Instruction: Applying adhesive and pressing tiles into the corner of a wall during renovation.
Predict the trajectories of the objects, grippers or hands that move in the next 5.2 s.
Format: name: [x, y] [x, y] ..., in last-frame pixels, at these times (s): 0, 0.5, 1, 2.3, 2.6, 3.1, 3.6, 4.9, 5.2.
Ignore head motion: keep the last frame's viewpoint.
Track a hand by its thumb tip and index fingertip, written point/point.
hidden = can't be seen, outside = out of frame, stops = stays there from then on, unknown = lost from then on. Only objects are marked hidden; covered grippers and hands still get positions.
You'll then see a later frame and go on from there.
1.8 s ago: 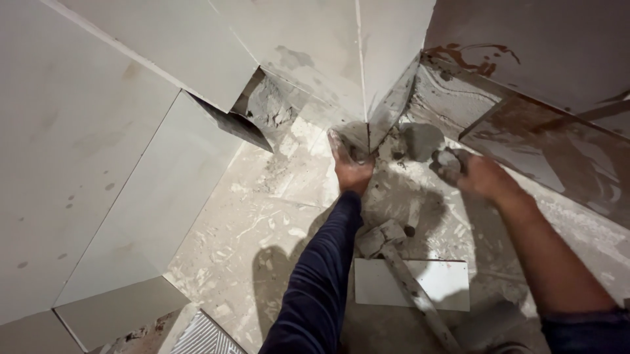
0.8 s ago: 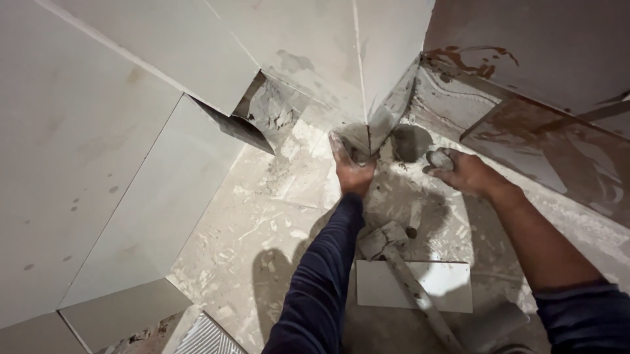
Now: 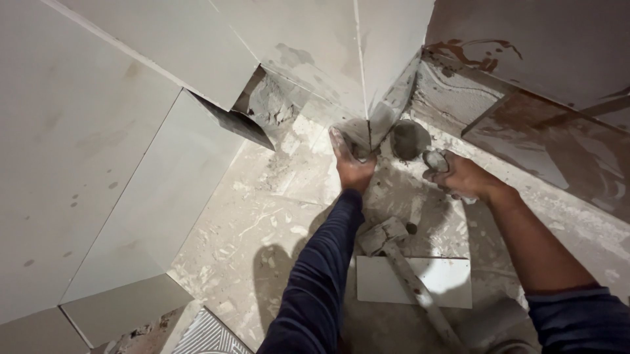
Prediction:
left hand: [373, 153]/[334, 128] [377, 153]/[335, 130] [374, 153]/[334, 131] [376, 152]/[338, 130] [374, 151]/[334, 126] [377, 153]/[329, 125] [332, 126]/[297, 112] [345, 128]/[292, 106] [341, 130]/[297, 108]
right hand: [430, 180]/[443, 153] [428, 182]/[434, 161] [425, 181]/[440, 154] [425, 182]/[426, 168] [426, 181]/[429, 170] [429, 181]/[427, 174] [426, 181]/[432, 165] stops

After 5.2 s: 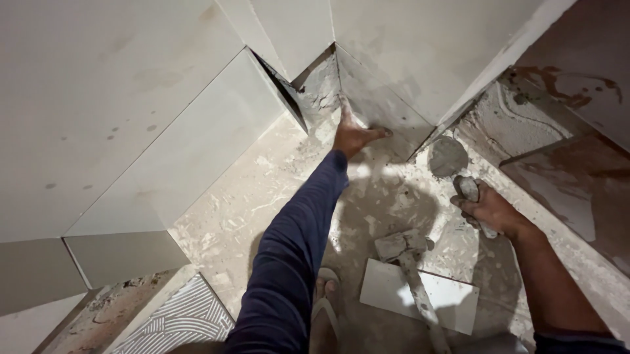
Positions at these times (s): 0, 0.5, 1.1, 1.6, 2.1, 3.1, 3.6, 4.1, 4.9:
small mortar-covered trowel: [474, 202] [474, 201] [469, 199] [466, 202] [466, 203] [464, 203] [470, 206] [470, 211] [470, 217]
left hand: [386, 135]/[341, 102] [386, 138]/[353, 106] [411, 170]/[379, 132] [412, 167]/[375, 138] [413, 164]/[377, 137] [443, 218]/[438, 211] [474, 225]/[477, 224] [485, 225]/[485, 224] [486, 237]/[489, 237]
right hand: [455, 203]/[460, 191] [454, 202]/[463, 190] [451, 199]/[457, 188] [449, 202]/[462, 184] [449, 202]/[466, 181] [444, 203]/[457, 182] [449, 201]/[456, 186] [448, 200]/[462, 201] [461, 153]/[469, 158]

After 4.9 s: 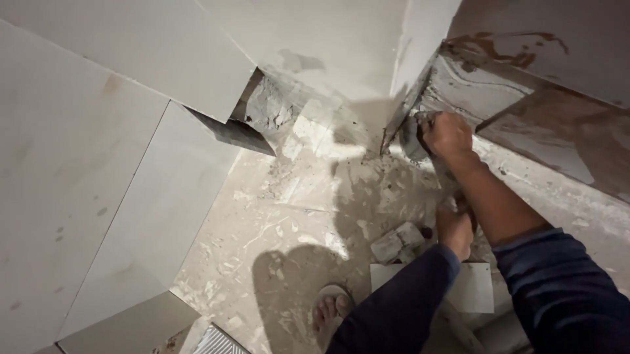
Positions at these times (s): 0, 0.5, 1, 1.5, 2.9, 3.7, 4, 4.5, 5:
left hand: [468, 199]/[471, 198] [476, 206]/[475, 194] [475, 205]/[477, 197] [466, 204]/[474, 196] [467, 198]/[474, 199] [474, 201]/[474, 196] [474, 199]/[475, 192] [454, 199]/[470, 191] [474, 199]/[474, 191]
right hand: [421, 121]/[430, 123] [420, 123]/[427, 126] [419, 119]/[430, 122] [419, 117]/[423, 120] [421, 116]/[421, 120] [429, 122]/[440, 120] [433, 119]/[441, 120] [419, 116]/[425, 119] [420, 118]/[419, 119]

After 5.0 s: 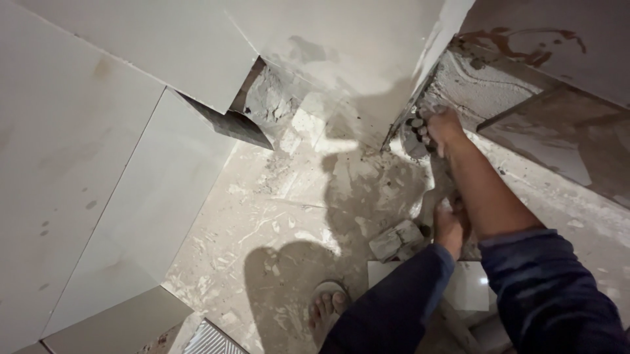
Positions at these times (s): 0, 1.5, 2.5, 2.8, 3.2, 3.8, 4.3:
small mortar-covered trowel: [445, 183] [468, 179] [459, 171] [454, 168] [457, 170] [449, 167] [447, 157]
left hand: [472, 199]/[473, 190] [454, 193]/[471, 188] [459, 179]/[463, 183] [470, 184]/[466, 191] [473, 184]/[473, 187] [466, 181]/[464, 184] [462, 169]/[459, 167]
right hand: [422, 114]/[420, 115] [397, 140]/[403, 139] [391, 147]/[390, 153] [384, 154]/[376, 149] [389, 148]/[385, 153] [381, 143]/[379, 150] [321, 183]/[324, 179]

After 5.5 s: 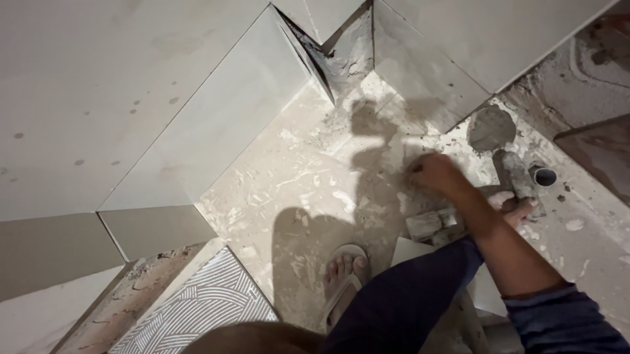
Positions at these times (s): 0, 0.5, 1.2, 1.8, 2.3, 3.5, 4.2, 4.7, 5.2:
small mortar-covered trowel: [516, 183] [526, 180] [485, 188] [518, 185] [526, 184] [541, 188] [538, 194] [513, 208] [511, 208]
left hand: [536, 202]/[534, 199] [541, 203]/[535, 202] [495, 198]/[498, 194] [494, 189]/[506, 187] [422, 166]/[433, 165] [384, 157]/[393, 156] [517, 196]/[521, 195] [507, 220]/[514, 219] [488, 220]/[489, 210]
right hand: [412, 167]/[415, 168] [349, 165]/[344, 165] [456, 145]/[467, 140] [452, 139]/[462, 144] [455, 140]/[461, 141] [450, 135]/[460, 142] [463, 151]/[466, 147] [523, 179]/[528, 176] [559, 201]/[568, 197]

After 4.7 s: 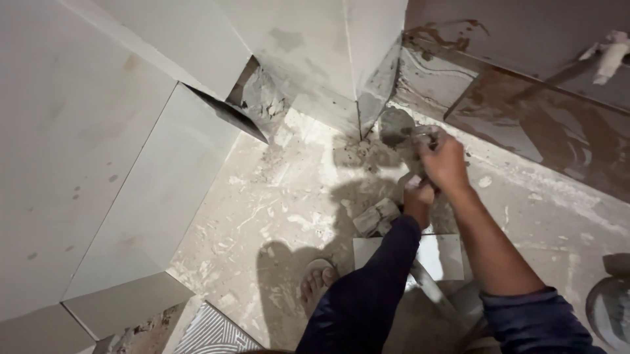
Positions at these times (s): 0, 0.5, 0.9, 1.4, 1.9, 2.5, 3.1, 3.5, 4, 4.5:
small mortar-covered trowel: [417, 165] [426, 168] [435, 172] [435, 172] [435, 172] [435, 172] [435, 172] [435, 172] [435, 172] hidden
left hand: [434, 181]/[440, 178] [427, 188]/[427, 180] [397, 190]/[403, 176] [311, 307]/[312, 286] [335, 303]/[342, 284] [344, 320]/[353, 301] [342, 303]/[356, 287] [375, 252]/[375, 233] [461, 205]/[462, 192] [404, 116]/[402, 110]
right hand: [416, 141]/[422, 138] [449, 149]/[457, 144] [445, 154]/[453, 156] [387, 101]/[394, 69] [387, 87]/[397, 50] [378, 145]/[370, 120] [570, 312]/[561, 279] [484, 300]/[485, 290] [526, 292]/[534, 280] [500, 321]/[501, 315]

